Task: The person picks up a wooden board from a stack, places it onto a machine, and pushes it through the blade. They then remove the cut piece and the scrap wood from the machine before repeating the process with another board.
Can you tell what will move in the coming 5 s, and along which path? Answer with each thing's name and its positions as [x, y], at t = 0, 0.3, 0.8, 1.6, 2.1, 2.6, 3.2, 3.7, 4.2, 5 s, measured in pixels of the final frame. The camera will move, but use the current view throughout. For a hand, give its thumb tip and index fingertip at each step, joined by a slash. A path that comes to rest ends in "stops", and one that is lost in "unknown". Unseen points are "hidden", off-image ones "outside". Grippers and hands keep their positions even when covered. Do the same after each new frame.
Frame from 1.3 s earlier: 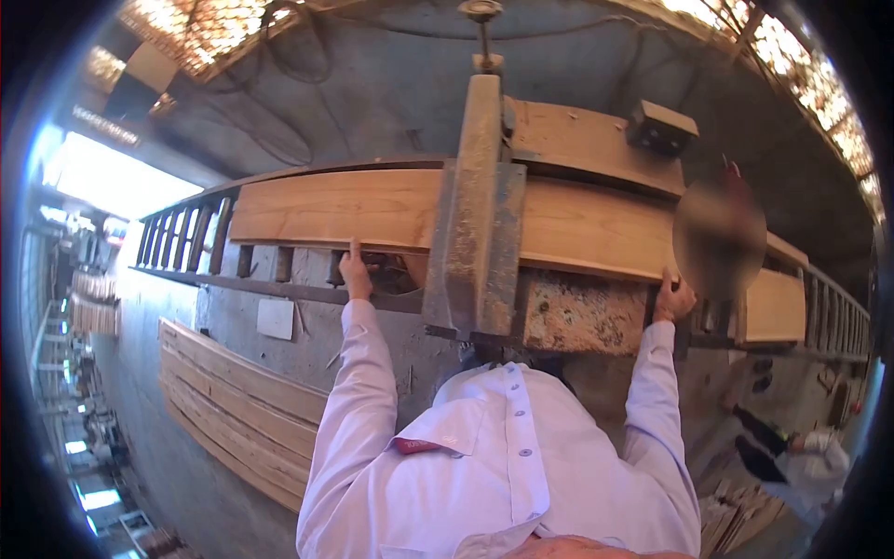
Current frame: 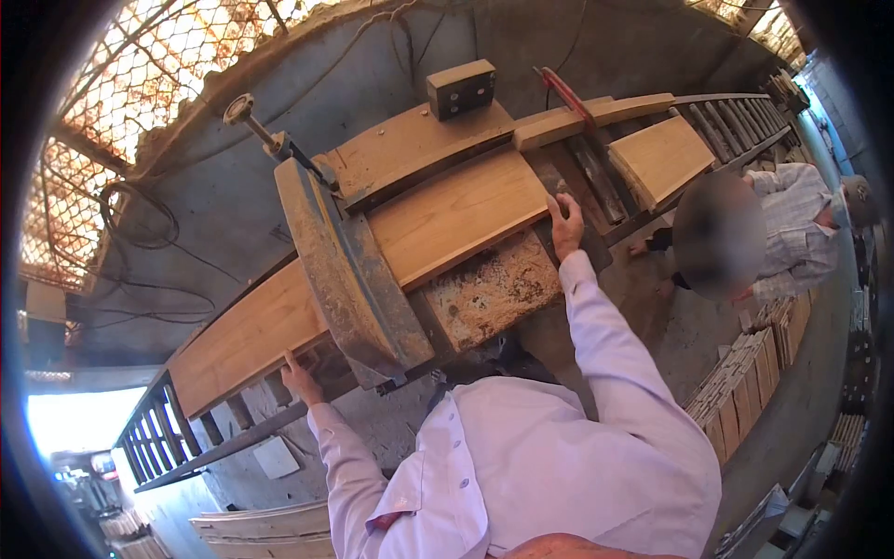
long wooden board: [251, 335] [249, 340] [248, 347] [237, 354] [248, 341] [368, 263] [390, 249] [386, 253] [407, 241] [388, 249]
short cut wooden board: [454, 214] [461, 215] [491, 255] [690, 161] [675, 158] [675, 158] hidden hidden hidden hidden
left hand: [285, 352]/[296, 356] [286, 350]/[295, 354] [288, 351]/[298, 357] [299, 358]/[288, 349] [300, 353]/[285, 347] [291, 358]/[281, 354] [311, 334]/[320, 343] [283, 356]/[277, 352] [274, 353]/[274, 347] [269, 354]/[273, 351]
right hand: [552, 203]/[560, 199] [492, 246]/[490, 248] [512, 268]/[512, 263] [678, 196]/[686, 194] [554, 238]/[570, 222] [553, 239]/[569, 222] [538, 214]/[551, 201] [536, 211]/[546, 201] [542, 207]/[557, 196] [530, 207]/[550, 197]

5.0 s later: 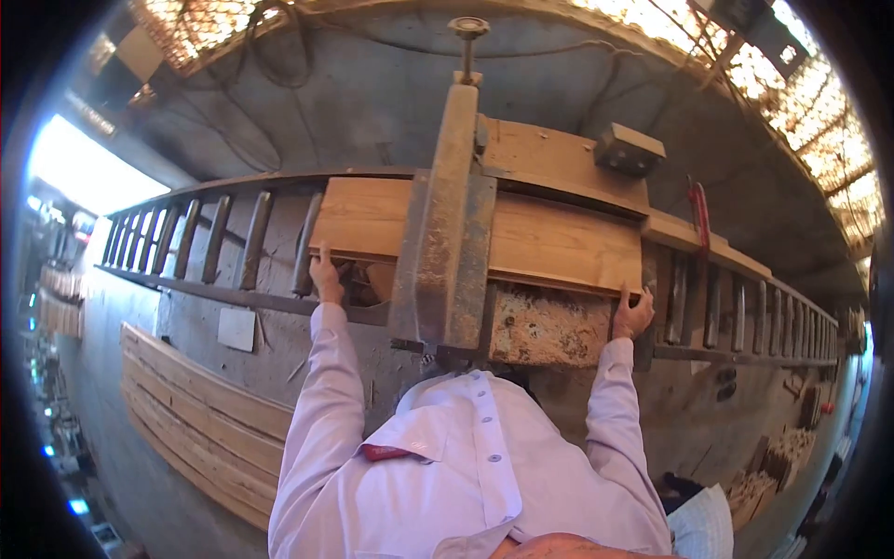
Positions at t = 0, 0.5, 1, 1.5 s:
left hand: [324, 243]/[328, 242] [323, 243]/[327, 242] [323, 245]/[328, 247] [351, 243]/[359, 240]
right hand: [626, 285]/[643, 288] [623, 283]/[643, 287] [626, 286]/[642, 290] [565, 269]/[562, 269]

